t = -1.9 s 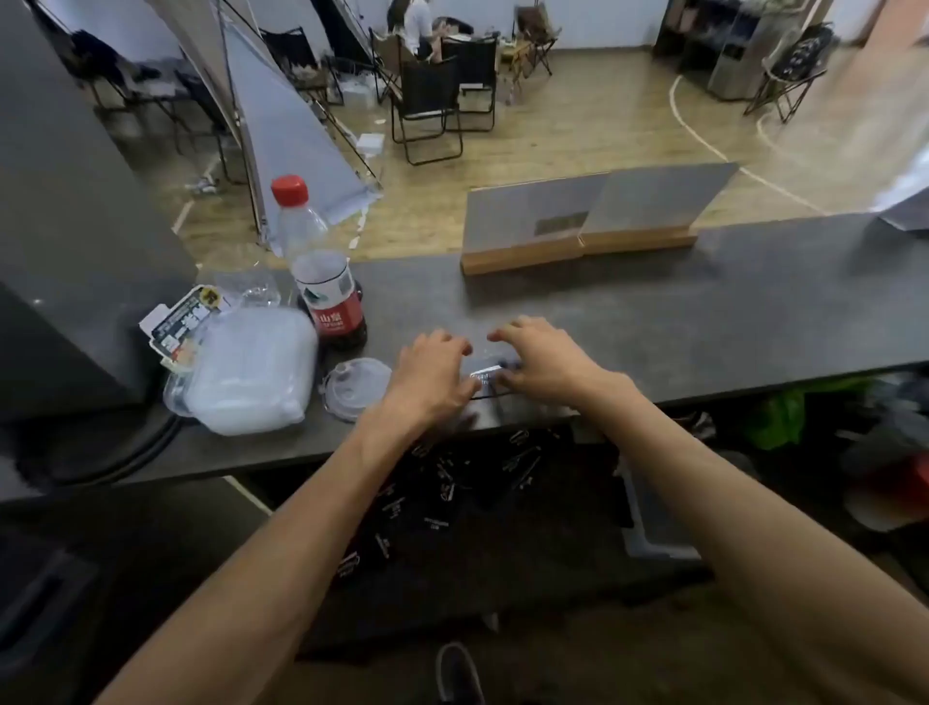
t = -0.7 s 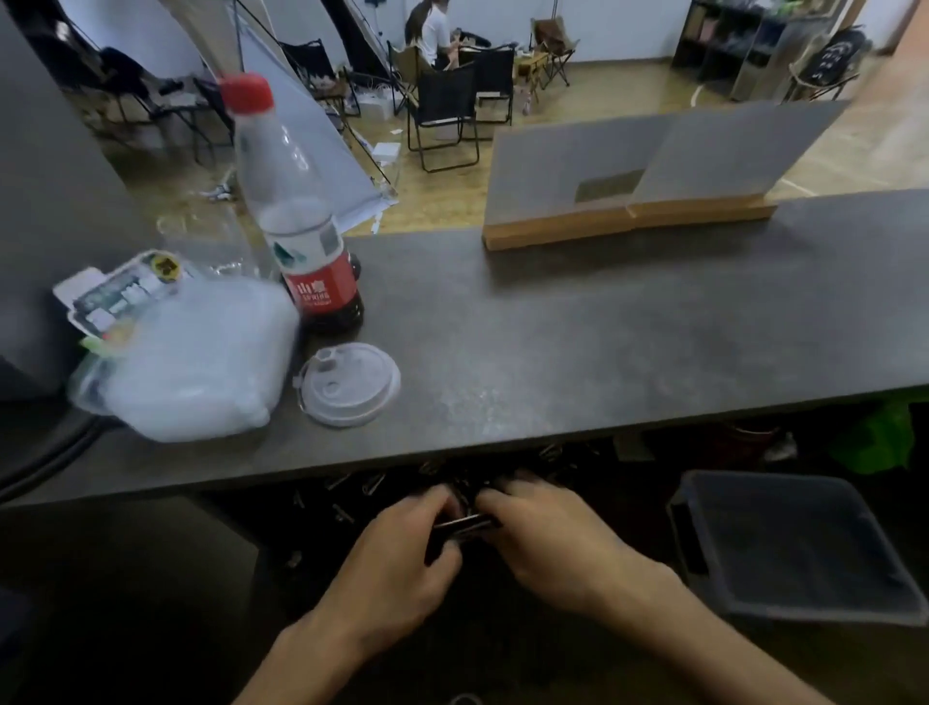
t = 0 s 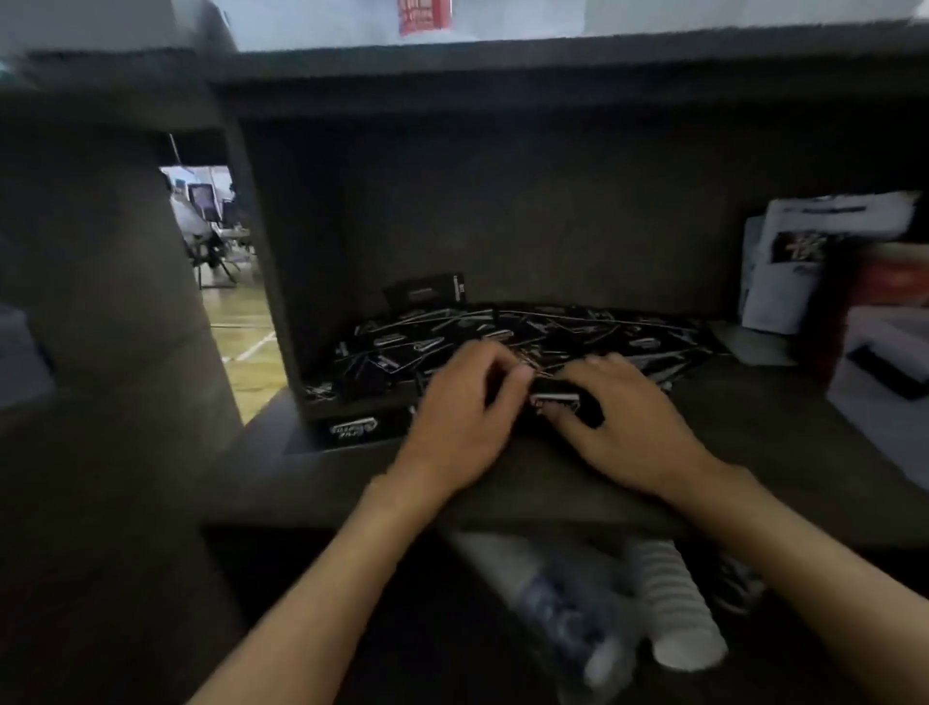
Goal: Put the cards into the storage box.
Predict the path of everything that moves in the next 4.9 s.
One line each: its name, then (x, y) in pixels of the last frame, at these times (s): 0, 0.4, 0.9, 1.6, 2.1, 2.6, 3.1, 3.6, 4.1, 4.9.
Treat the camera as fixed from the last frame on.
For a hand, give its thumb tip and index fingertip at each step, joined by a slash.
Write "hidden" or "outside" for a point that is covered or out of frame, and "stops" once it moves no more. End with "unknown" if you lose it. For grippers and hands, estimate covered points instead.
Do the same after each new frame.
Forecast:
stack of black cards: (549, 398) (552, 410) (540, 417) (617, 410) (617, 404) (630, 396) (593, 384) (597, 386) (602, 383) (605, 394)
black card with white logo: (356, 429) (385, 425) hidden hidden hidden hidden hidden hidden hidden hidden
black card with white logo: hidden (452, 384) (477, 396) (512, 412) (510, 459) hidden hidden hidden hidden hidden
left hand: (526, 366)/(523, 373) (374, 438)/(348, 412) (490, 371)/(522, 375) (544, 440)/(525, 416) (514, 462)/(493, 426) (616, 390)/(630, 327) (490, 366)/(480, 348) (489, 358)/(489, 348) (477, 327)/(483, 317) (552, 391)/(578, 347)
right hand: (543, 407)/(550, 391) (557, 417)/(560, 396) (560, 425)/(557, 362) (638, 409)/(640, 399) (641, 406)/(638, 387) (620, 401)/(628, 389) (621, 385)/(618, 364) (626, 389)/(623, 367) (628, 383)/(626, 359) (606, 393)/(618, 363)

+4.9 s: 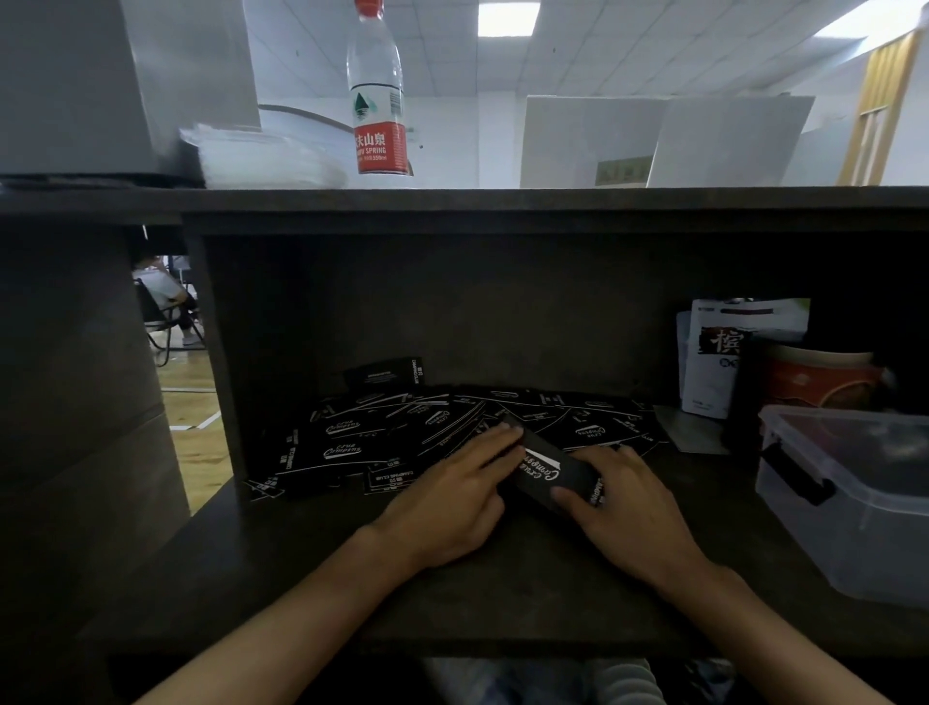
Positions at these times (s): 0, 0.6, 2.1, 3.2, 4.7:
stack of black cards: (549, 491) (472, 472) (462, 490) (491, 490) (490, 482)
left hand: (496, 490)/(521, 444) (381, 451)/(359, 456) (344, 409)/(353, 410) (430, 431)/(403, 433) (410, 420)/(432, 414)
right hand: (549, 491)/(560, 459) (509, 474)/(504, 457) (483, 478)/(493, 471) (508, 483)/(515, 468) (509, 475)/(517, 445)

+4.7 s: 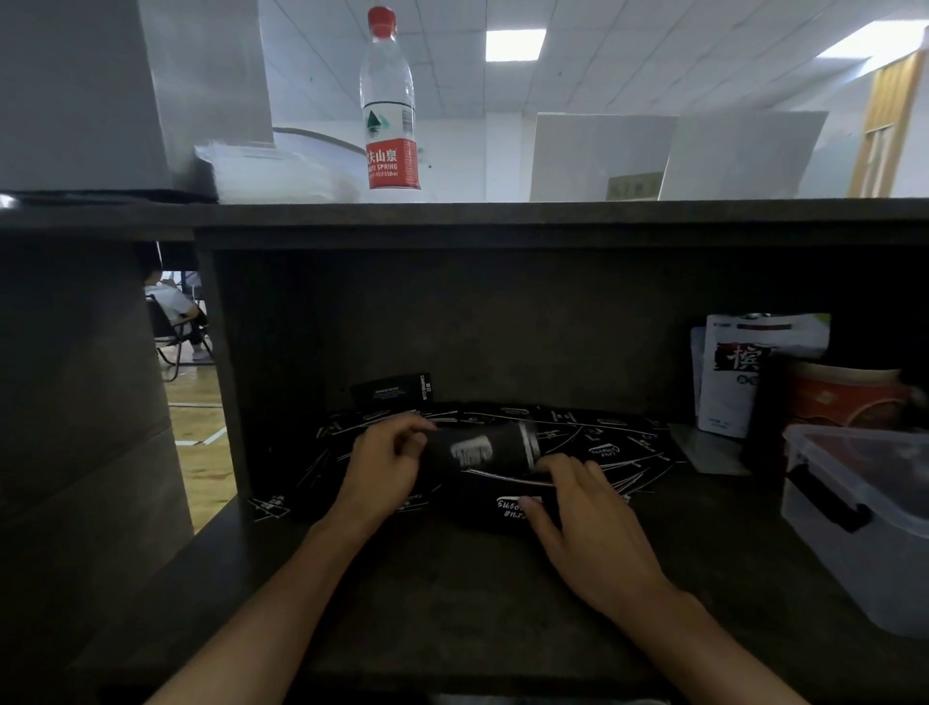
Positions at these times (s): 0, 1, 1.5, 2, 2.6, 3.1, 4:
stack of black cards: (501, 503) (501, 536) (516, 520) (515, 520) (514, 515) (528, 510) (528, 507)
left hand: (418, 438)/(441, 432) (508, 561)/(494, 514) (435, 438)/(426, 450) (411, 461)/(402, 443) (411, 434)/(418, 438) (475, 509)/(496, 521) (483, 464)/(511, 473)
right hand: (521, 496)/(529, 464) (511, 516)/(513, 505) (518, 528)/(522, 497) (521, 524)/(529, 494) (523, 521)/(535, 487) (539, 511)/(552, 479) (528, 508)/(545, 459)

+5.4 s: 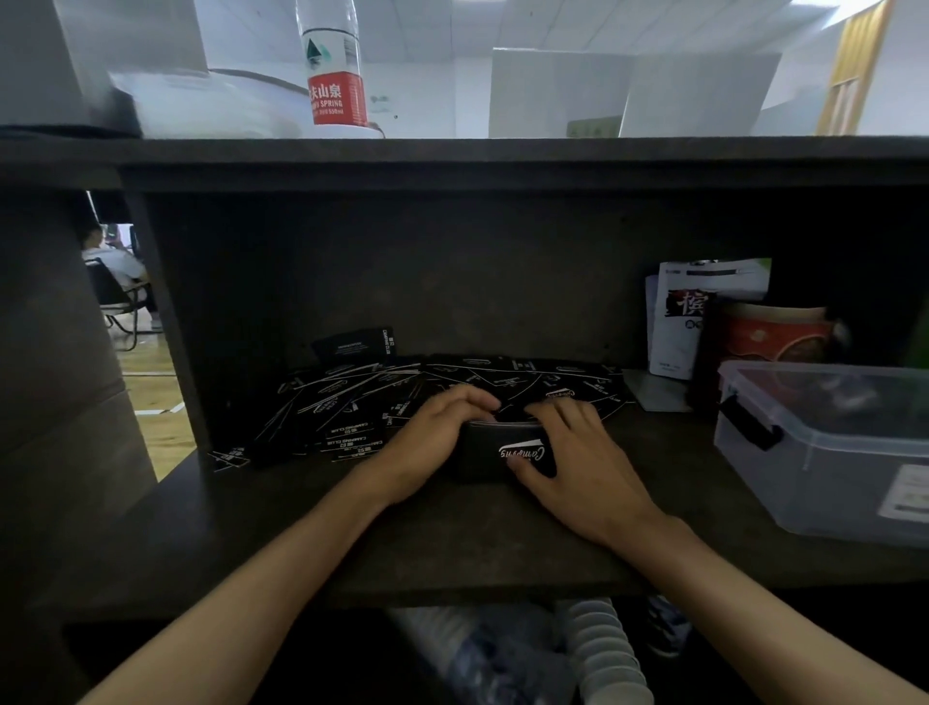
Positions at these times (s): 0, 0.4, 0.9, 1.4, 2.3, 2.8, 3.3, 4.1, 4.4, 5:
stack of black cards: (508, 449) (587, 448) (588, 456) (599, 459) (605, 461) (604, 460) (600, 461) (600, 450) (587, 457) (587, 458)
black card with white logo: hidden (564, 393) (554, 408) (566, 412) hidden hidden hidden hidden hidden hidden
left hand: (476, 406)/(504, 405) (540, 391)/(549, 390) (532, 418)/(529, 404) (535, 411)/(539, 399) (520, 417)/(507, 394) (534, 436)/(526, 388) (560, 410)/(587, 414) (527, 405)/(535, 395) (542, 415)/(561, 416) (522, 437)/(492, 402)
right hand: (507, 454)/(521, 405) (581, 455)/(597, 428) (585, 461)/(600, 434) (601, 470)/(613, 443) (600, 472)/(620, 448) (603, 469)/(617, 442) (598, 471)/(602, 424) (584, 455)/(620, 409) (575, 463)/(587, 418) (576, 462)/(588, 422)

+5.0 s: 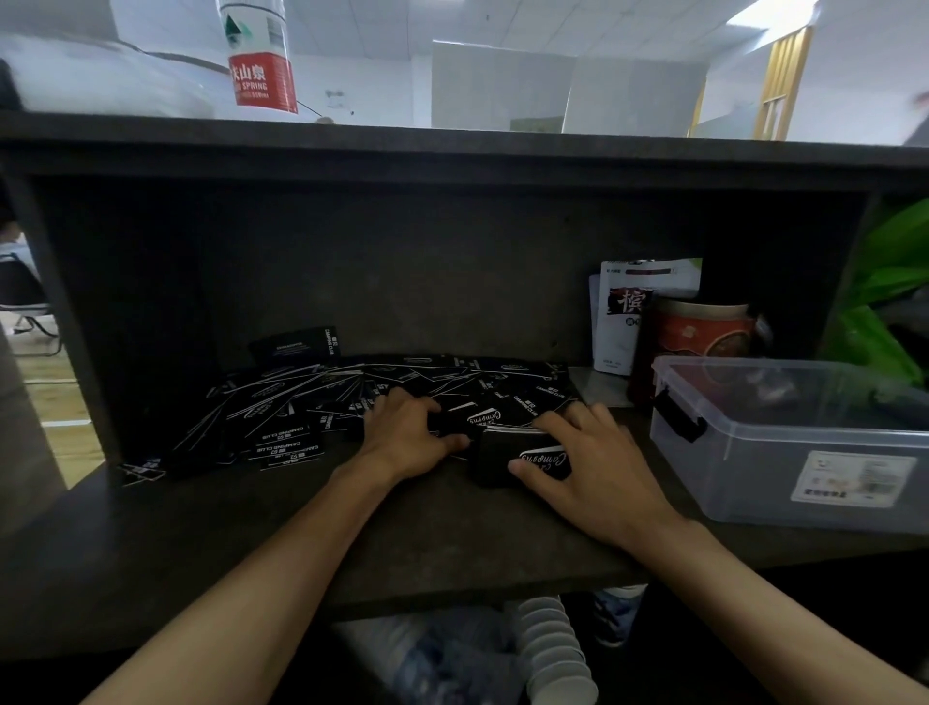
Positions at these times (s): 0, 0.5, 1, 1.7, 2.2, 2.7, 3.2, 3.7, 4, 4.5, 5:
stack of black cards: (525, 456) (524, 453) (525, 453) (526, 452) (521, 456) (515, 458) (507, 459) stops
black card with white logo: hidden hidden (462, 417) (485, 410) hidden hidden hidden hidden hidden hidden hidden
black card with white logo: hidden hidden hidden hidden (452, 419) (472, 420) hidden hidden hidden hidden hidden
black card with white logo: hidden hidden hidden hidden hidden hidden (451, 412) (455, 414) (485, 414) hidden hidden
left hand: (465, 437)/(436, 402) (481, 416)/(507, 419) (440, 423)/(411, 399) (452, 403)/(463, 405) (435, 417)/(417, 407) (448, 400)/(462, 396) (433, 397)/(437, 402) (431, 426)/(412, 401) (462, 403)/(468, 398) (418, 412)/(400, 406) (433, 435)/(411, 408)
right hand: (514, 460)/(528, 419) (515, 460)/(527, 399) (515, 460)/(527, 413) (515, 461)/(531, 389) (509, 463)/(517, 412) (504, 462)/(514, 399) (494, 463)/(508, 415) (493, 465)/(509, 416) (491, 469)/(505, 416) stops

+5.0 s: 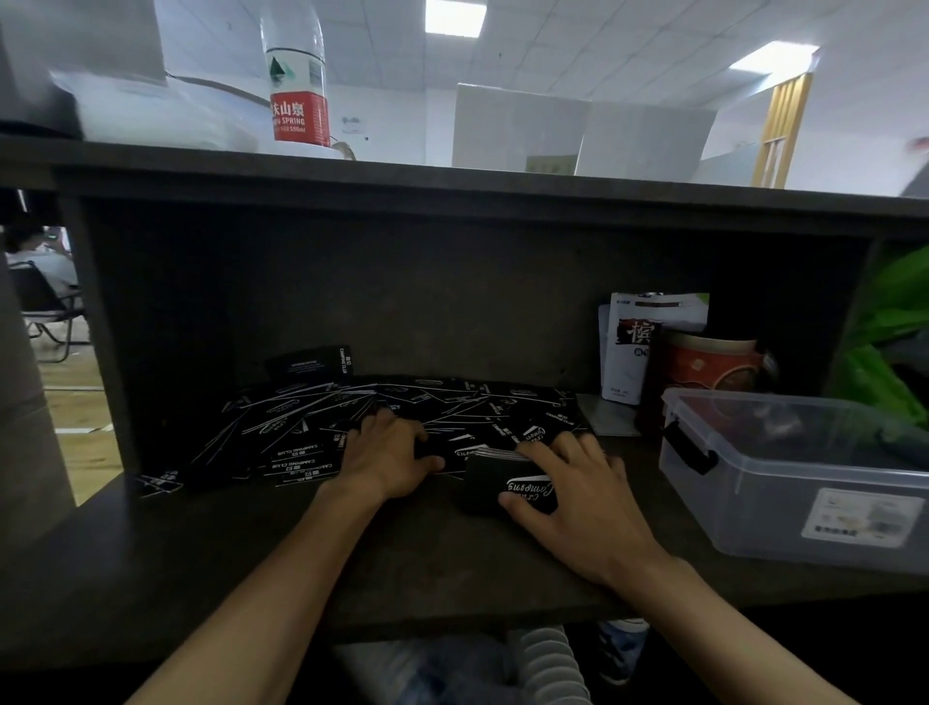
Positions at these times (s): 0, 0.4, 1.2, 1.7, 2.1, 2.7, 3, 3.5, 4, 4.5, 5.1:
stack of black cards: (515, 484) (514, 484) (512, 483) (508, 482) (533, 481) (555, 488) (554, 486) (553, 482) (555, 486) (554, 483) (544, 481)
black card with white logo: (464, 448) (490, 427) hidden hidden hidden hidden hidden hidden hidden hidden hidden
black card with white logo: hidden hidden (459, 448) (496, 450) hidden hidden hidden hidden hidden hidden hidden
black card with white logo: hidden hidden hidden hidden hidden (552, 418) (552, 418) (552, 418) (536, 409) (520, 400) hidden
left hand: (444, 458)/(423, 430) (450, 443)/(453, 437) (456, 455)/(436, 432) (471, 433)/(491, 436) (508, 438)/(489, 440) (504, 430)/(509, 420) (487, 433)/(501, 442) (481, 431)/(481, 417) (543, 442)/(526, 431) (502, 391)/(507, 384) (487, 468)/(508, 469)
right hand: (503, 491)/(515, 439) (502, 497)/(511, 443) (502, 490)/(513, 441) (502, 495)/(518, 409) (531, 494)/(544, 451) (545, 499)/(553, 454) (545, 495)/(559, 438) (549, 491)/(553, 442) (548, 492)/(551, 445) (549, 491)/(552, 449) (547, 494)/(558, 438)

